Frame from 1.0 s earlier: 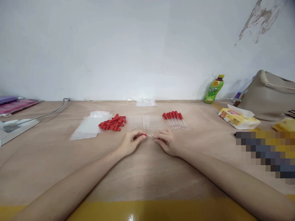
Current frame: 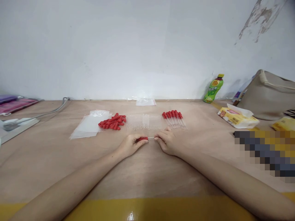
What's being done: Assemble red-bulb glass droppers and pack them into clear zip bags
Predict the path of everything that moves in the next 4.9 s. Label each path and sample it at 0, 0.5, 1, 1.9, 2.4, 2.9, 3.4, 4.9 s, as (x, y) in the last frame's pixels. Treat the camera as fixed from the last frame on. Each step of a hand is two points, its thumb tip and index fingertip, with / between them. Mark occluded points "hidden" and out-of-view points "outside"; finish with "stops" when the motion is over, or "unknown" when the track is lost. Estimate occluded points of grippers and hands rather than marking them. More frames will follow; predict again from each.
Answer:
red rubber bulb: (144, 139) (144, 140) (166, 111) hidden hidden hidden hidden hidden
clear glass dropper tube: (153, 138) (152, 139) (171, 119) hidden hidden hidden hidden hidden
red rubber bulb: hidden hidden hidden hidden hidden hidden (114, 124) (142, 136)
clear glass dropper tube: hidden hidden hidden hidden hidden (159, 127) (160, 131) (153, 138)
left hand: (147, 141)/(149, 140) (147, 141)/(149, 140) (144, 139)/(146, 134) (144, 139)/(145, 138) (144, 139)/(145, 138) (122, 123)/(119, 122) (118, 122)/(116, 122) (146, 139)/(146, 140)
right hand: (156, 138)/(155, 140) (153, 138)/(155, 143) (170, 118)/(172, 123) (165, 117)/(169, 123) (163, 123)/(163, 123) (163, 128)/(163, 129) (163, 133)/(163, 134) (156, 141)/(153, 140)

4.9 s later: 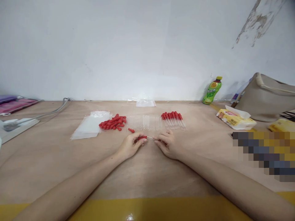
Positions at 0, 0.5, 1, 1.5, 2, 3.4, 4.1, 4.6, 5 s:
red rubber bulb: (131, 130) (131, 130) (131, 130) (131, 130) (131, 130) (134, 132) (138, 134) (141, 134) (142, 134)
left hand: (146, 140)/(146, 140) (147, 144)/(149, 144) (147, 143)/(148, 139) (149, 145)/(149, 143) (148, 145)/(149, 142) (137, 133)/(136, 132) (141, 136)/(140, 134) (142, 136)/(138, 136) (144, 136)/(142, 132)
right hand: (156, 142)/(153, 140) (157, 142)/(153, 142) (157, 141)/(156, 141) (157, 141)/(157, 144) (153, 141)/(155, 147) (162, 121)/(163, 124) (159, 135)/(155, 133) (156, 138)/(151, 136) (155, 140)/(150, 136)

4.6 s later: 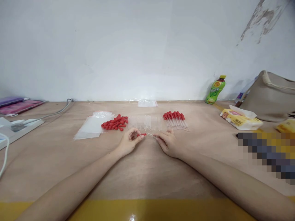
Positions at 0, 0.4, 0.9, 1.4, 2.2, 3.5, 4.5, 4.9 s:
red rubber bulb: (143, 134) (143, 135) (144, 140) (145, 139) (145, 142) hidden hidden hidden
red rubber bulb: (121, 129) (121, 129) (121, 129) (121, 129) (121, 129) (121, 129) (137, 136) (143, 138)
clear glass dropper tube: hidden hidden hidden hidden hidden hidden (157, 122) (158, 132)
left hand: (144, 136)/(140, 136) (145, 136)/(144, 132) (147, 142)/(148, 142) (148, 141)/(148, 138) (149, 144)/(149, 142) (146, 140)/(147, 140) (132, 132)/(132, 130) (143, 140)/(145, 139)
right hand: (158, 139)/(152, 136) (157, 140)/(151, 137) (157, 141)/(151, 140) (159, 139)/(155, 138) (155, 141)/(156, 145) (166, 119)/(169, 125) (161, 126)/(160, 126) (163, 134)/(160, 134)

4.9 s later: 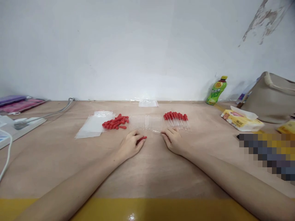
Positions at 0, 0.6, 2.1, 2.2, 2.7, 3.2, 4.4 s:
red rubber bulb: (143, 138) (144, 136) (146, 142) (146, 140) (183, 113) (185, 117) (185, 117)
clear glass dropper tube: (159, 132) (154, 138) (154, 142) (155, 141) (188, 123) hidden (188, 125)
red rubber bulb: (123, 127) (123, 127) (123, 127) (123, 127) (123, 127) (123, 127) (144, 139)
left hand: (143, 139)/(146, 139) (146, 138)/(146, 136) (149, 144)/(150, 142) (147, 142)/(148, 138) (116, 130)/(120, 129) (116, 130)/(120, 130) (147, 140)/(145, 140)
right hand: (164, 135)/(161, 135) (159, 140)/(158, 141) (156, 142)/(159, 146) (158, 140)/(160, 144) (185, 117)/(188, 120) (170, 120)/(172, 124) (161, 138)/(159, 138)

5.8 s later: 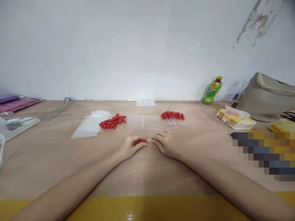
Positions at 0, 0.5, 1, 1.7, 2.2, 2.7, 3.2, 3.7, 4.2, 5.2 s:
red rubber bulb: (143, 141) (143, 143) (142, 141) (160, 116) (158, 117) stops
clear glass dropper tube: (152, 140) (151, 142) (150, 142) hidden hidden hidden (161, 124) stops
red rubber bulb: hidden hidden hidden hidden hidden hidden (118, 122) (142, 143) (142, 138) (143, 141)
clear glass dropper tube: hidden hidden hidden hidden hidden hidden (156, 129) (155, 135) (153, 137) (153, 140)
left hand: (146, 144)/(147, 142) (146, 145)/(147, 144) (145, 143)/(147, 141) (143, 140)/(144, 140) (143, 140)/(144, 140) (124, 124)/(124, 123) (122, 121)/(122, 118) (144, 147)/(144, 140) (144, 139)/(144, 140) (146, 143)/(147, 142)
right hand: (155, 141)/(153, 141) (154, 141)/(153, 144) (152, 142)/(154, 146) (163, 119)/(165, 123) (160, 122)/(161, 124) (159, 125)/(160, 126) (161, 134)/(158, 131) (161, 137)/(158, 138) (158, 140)/(156, 141) (157, 141)/(154, 141)

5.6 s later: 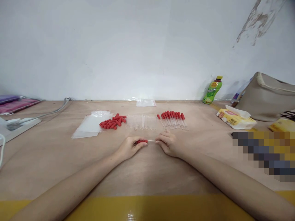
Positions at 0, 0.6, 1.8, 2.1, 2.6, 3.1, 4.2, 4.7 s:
red rubber bulb: (143, 141) (143, 142) (161, 115) stops
clear glass dropper tube: hidden hidden hidden hidden (157, 125) (158, 133) (154, 139) (152, 139)
left hand: (146, 144)/(147, 142) (146, 145)/(148, 143) (144, 140)/(144, 140) (144, 140)/(144, 140) (139, 135)/(138, 135) (128, 123)/(127, 120) (142, 140)/(138, 140) (145, 141)/(145, 141)
right hand: (158, 141)/(156, 144) (153, 142)/(153, 145) (163, 119)/(166, 122) (160, 119)/(163, 123) (161, 127)/(162, 130) (159, 137)/(163, 138) (159, 139)/(159, 141) (155, 140)/(155, 142)

